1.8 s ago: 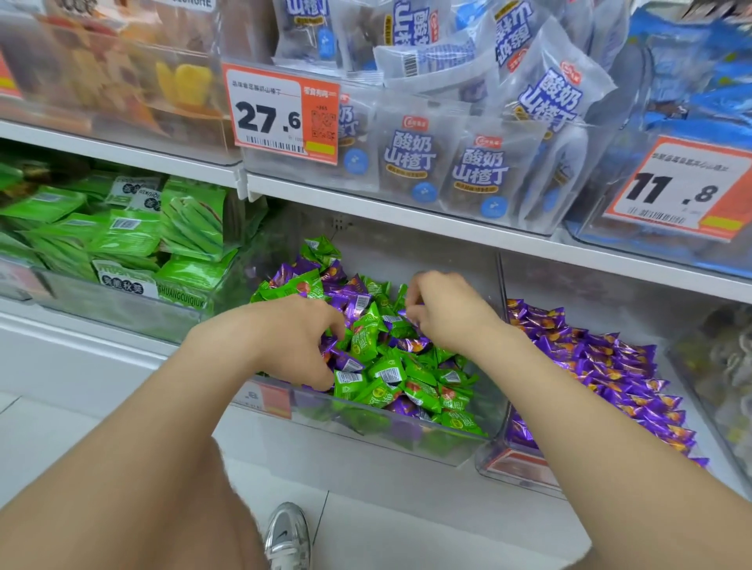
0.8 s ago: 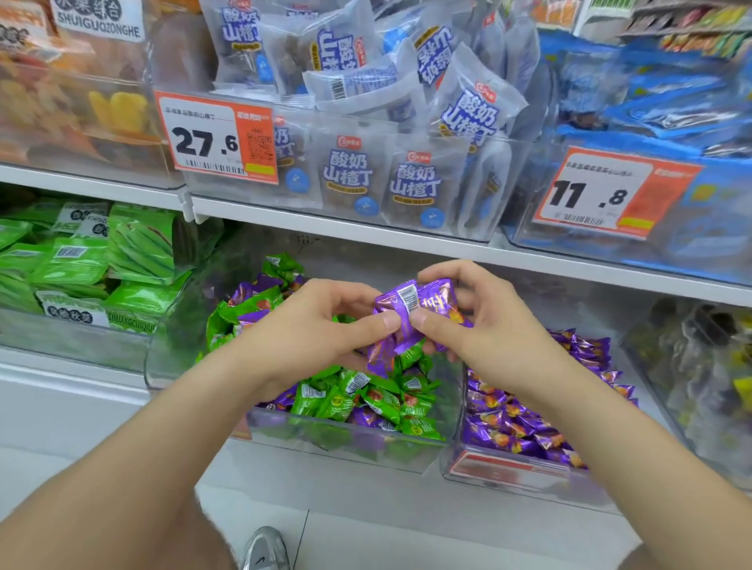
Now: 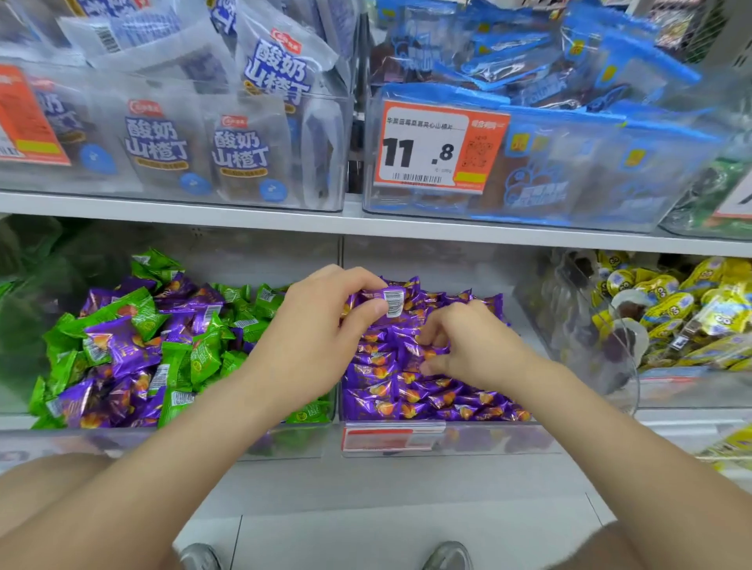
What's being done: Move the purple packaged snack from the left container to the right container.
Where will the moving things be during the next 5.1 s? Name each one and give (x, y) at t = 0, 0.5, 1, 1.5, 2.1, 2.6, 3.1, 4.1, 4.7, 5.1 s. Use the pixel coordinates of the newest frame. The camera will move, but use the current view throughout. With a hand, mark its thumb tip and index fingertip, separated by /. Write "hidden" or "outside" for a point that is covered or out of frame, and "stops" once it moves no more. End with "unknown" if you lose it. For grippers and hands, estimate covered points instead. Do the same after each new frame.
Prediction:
purple snack packet: (384, 303) (395, 310) (421, 323) (431, 360) (417, 375) (413, 377) (413, 377) hidden hidden hidden
purple snack packet: hidden hidden (372, 318) (356, 297) (358, 293) (369, 301) (398, 335) (411, 389) hidden hidden
left hand: (380, 300)/(387, 293) (393, 307)/(399, 298) (410, 327)/(415, 304) (353, 302)/(387, 284) (357, 299)/(386, 260) (378, 313)/(382, 293) (407, 348)/(409, 317) (368, 338)/(374, 338) (197, 334)/(208, 340) (112, 426)/(108, 330)
right hand: (417, 372)/(420, 344) (413, 329)/(426, 338) (428, 333)/(417, 309) (428, 377)/(429, 351) (415, 378)/(403, 359) (408, 356)/(409, 340) (422, 324)/(404, 314) (410, 392)/(414, 381) (303, 346)/(274, 350) (164, 348)/(167, 320)

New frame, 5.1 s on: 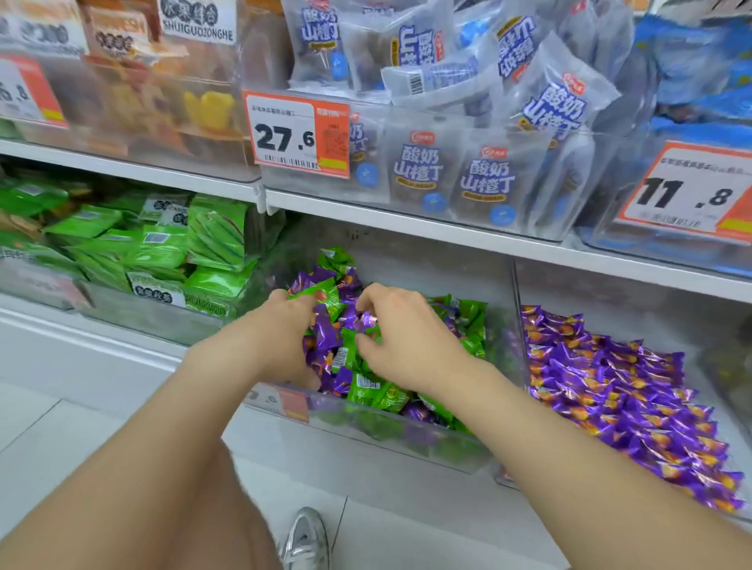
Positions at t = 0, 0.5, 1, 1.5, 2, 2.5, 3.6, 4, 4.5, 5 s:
green snack packet: (320, 294) (322, 308) (332, 310) (343, 317) (341, 311) hidden hidden hidden hidden hidden
purple snack packet: hidden hidden hidden hidden (386, 301) (423, 316) (624, 403) (617, 451) (641, 461) hidden
purple snack packet: hidden hidden hidden hidden hidden (369, 323) (555, 341) (614, 377) (628, 390) (619, 449)
purple snack packet: hidden hidden hidden hidden hidden hidden (511, 303) (539, 315) (575, 331) (586, 349)
left hand: (316, 391)/(314, 309) (316, 340)/(319, 300) (318, 356)/(311, 273) (331, 353)/(339, 294) (328, 326)/(357, 301) (374, 342)/(387, 322) (552, 344)/(561, 343) (601, 374)/(598, 367) (619, 382)/(634, 380) (610, 405)/(626, 393)
right hand: (361, 336)/(363, 311) (358, 334)/(364, 300) (339, 341)/(354, 275) (354, 335)/(357, 306) (407, 309)/(392, 293) (437, 324)/(435, 308) (603, 420)/(602, 399) (618, 450)/(592, 438) (658, 366)/(616, 367) (610, 466)/(612, 440)

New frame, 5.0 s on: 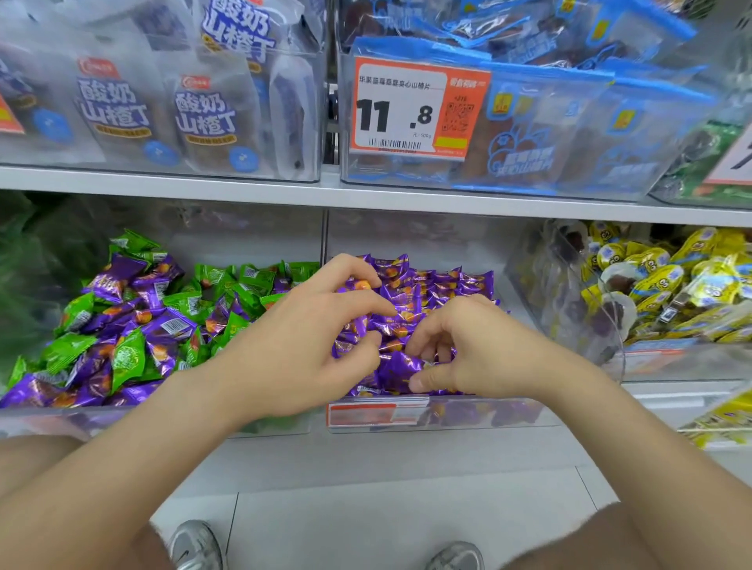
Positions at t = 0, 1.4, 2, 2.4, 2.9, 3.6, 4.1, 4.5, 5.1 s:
purple snack packet: (357, 286) (405, 310) (434, 266) (423, 267) hidden hidden hidden hidden hidden
purple snack packet: hidden hidden hidden hidden hidden hidden (154, 277) (158, 256) (226, 253)
purple snack packet: hidden hidden hidden hidden hidden hidden hidden (121, 262) (150, 272)
left hand: (380, 333)/(399, 318) (405, 316)/(401, 277) (415, 324)/(394, 315) (408, 318)/(397, 317) (214, 285)/(219, 303) (119, 299)/(115, 287) (103, 305)/(104, 273) (142, 287)/(119, 239) (207, 295)/(186, 249)
right hand: (408, 387)/(411, 363) (412, 333)/(406, 311) (440, 268)/(442, 259) (435, 273)/(425, 255) (279, 299)/(262, 302) (154, 282)/(175, 263) (117, 307)/(143, 272) (146, 280)/(139, 254) (195, 261)/(219, 248)

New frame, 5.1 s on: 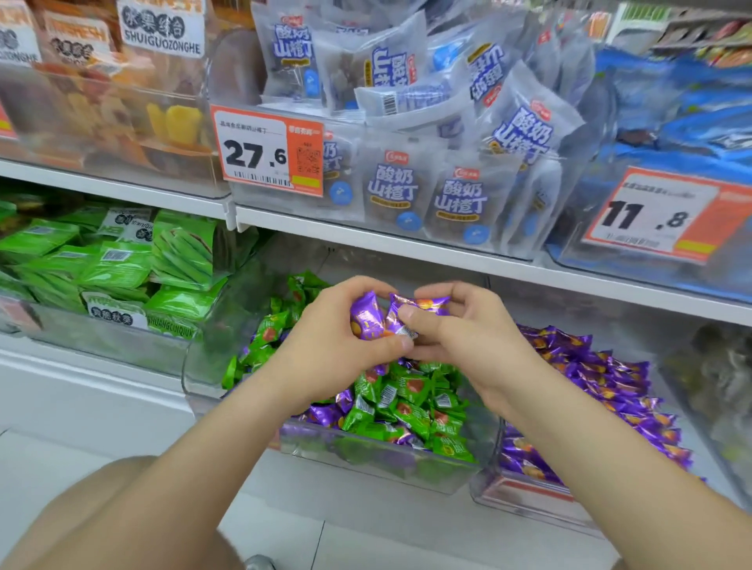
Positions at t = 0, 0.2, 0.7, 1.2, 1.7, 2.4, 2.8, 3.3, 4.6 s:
purple snack packet: (425, 308) (467, 324) (563, 342) (586, 348) (573, 344) hidden hidden hidden hidden
purple snack packet: (396, 320) (426, 328) (546, 340) (566, 359) (580, 359) (608, 372) (578, 365) hidden hidden
purple snack packet: (368, 315) (400, 319) (523, 335) (553, 359) (555, 351) (566, 371) (558, 357) (595, 364) (596, 351)
left hand: (410, 344)/(398, 300) (431, 348)/(428, 310) (549, 363)/(556, 321) (568, 379)/(587, 352) (582, 382)/(588, 343) (594, 390)/(573, 365) (590, 390)/(574, 366) (610, 386)/(602, 358) (540, 360)/(554, 358)
right hand: (402, 311)/(417, 301) (459, 312)/(474, 318) (565, 340)/(556, 344) (611, 362)/(602, 343) (594, 338)/(582, 334) (601, 376)/(605, 360) (587, 364)/(573, 345) (612, 354)/(584, 339) (613, 363)/(588, 346)

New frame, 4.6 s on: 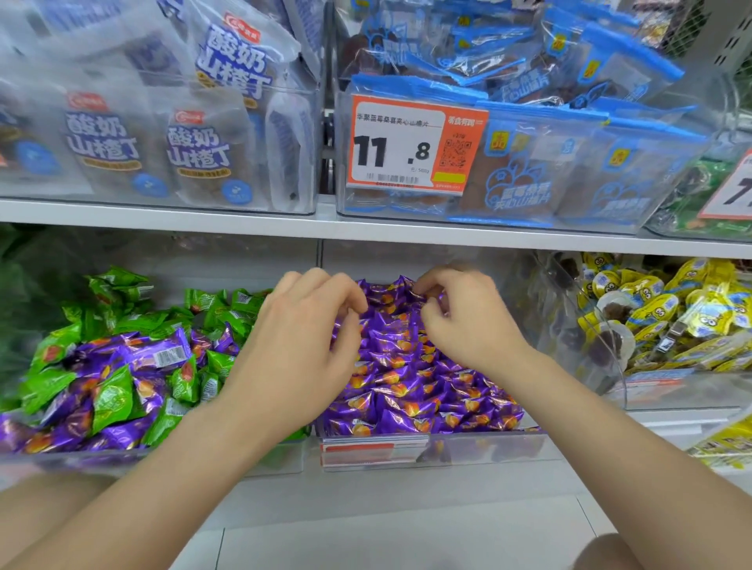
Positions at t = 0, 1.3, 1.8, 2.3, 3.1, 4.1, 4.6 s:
purple snack packet: hidden hidden (176, 333) (220, 273) (440, 306) hidden hidden
purple snack packet: hidden hidden hidden (187, 325) (357, 309) (445, 326) (442, 337)
purple snack packet: hidden hidden (149, 332) (135, 304) (317, 310) (394, 332) (380, 325)
left hand: (349, 317)/(360, 313) (105, 368)/(147, 328) (163, 351)/(161, 307) (151, 304)/(152, 307) (350, 325)/(358, 293) (416, 352)/(426, 273) (412, 339)/(415, 294)
right hand: (436, 304)/(417, 293) (167, 354)/(172, 327) (169, 352)/(170, 330) (211, 284)/(213, 275) (446, 319)/(446, 305) (439, 333)/(459, 318) (448, 349)/(440, 325)

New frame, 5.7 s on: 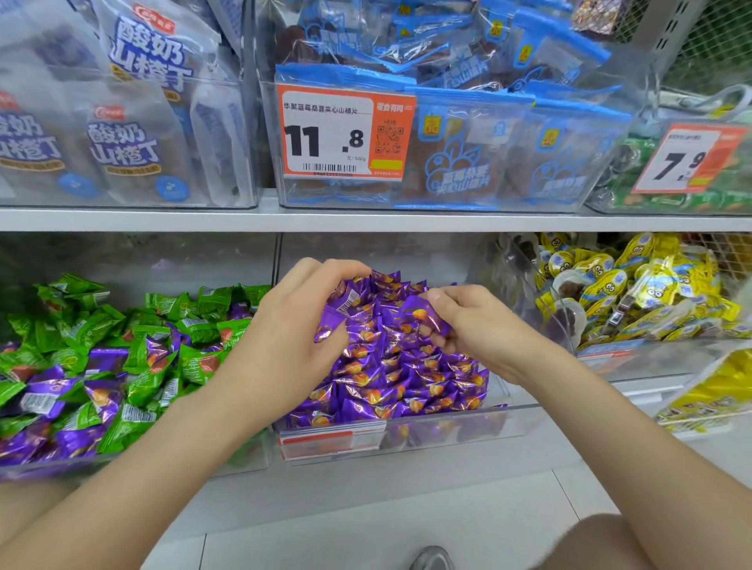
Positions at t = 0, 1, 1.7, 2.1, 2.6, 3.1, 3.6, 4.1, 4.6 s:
purple snack packet: (330, 322) (370, 320) (411, 339) hidden hidden hidden hidden hidden hidden
purple snack packet: hidden (338, 318) (360, 328) (373, 334) (411, 349) (400, 351) hidden hidden hidden
purple snack packet: hidden hidden hidden (337, 299) (344, 304) (351, 310) (359, 316) (396, 344) (402, 367)
left hand: (336, 325)/(367, 274) (377, 333)/(376, 284) (328, 328)/(369, 294) (384, 335)/(369, 324) (332, 337)/(364, 290) (332, 334)/(369, 280) (380, 317)/(360, 300) (376, 339)/(380, 327) (363, 355)/(380, 351)
right hand: (431, 298)/(419, 319) (385, 310)/(372, 304) (419, 345)/(424, 335) (396, 332)/(386, 325) (411, 364)/(417, 346) (397, 364)/(395, 332) (364, 366)/(361, 309) (401, 322)/(380, 317) (406, 379)/(401, 361)

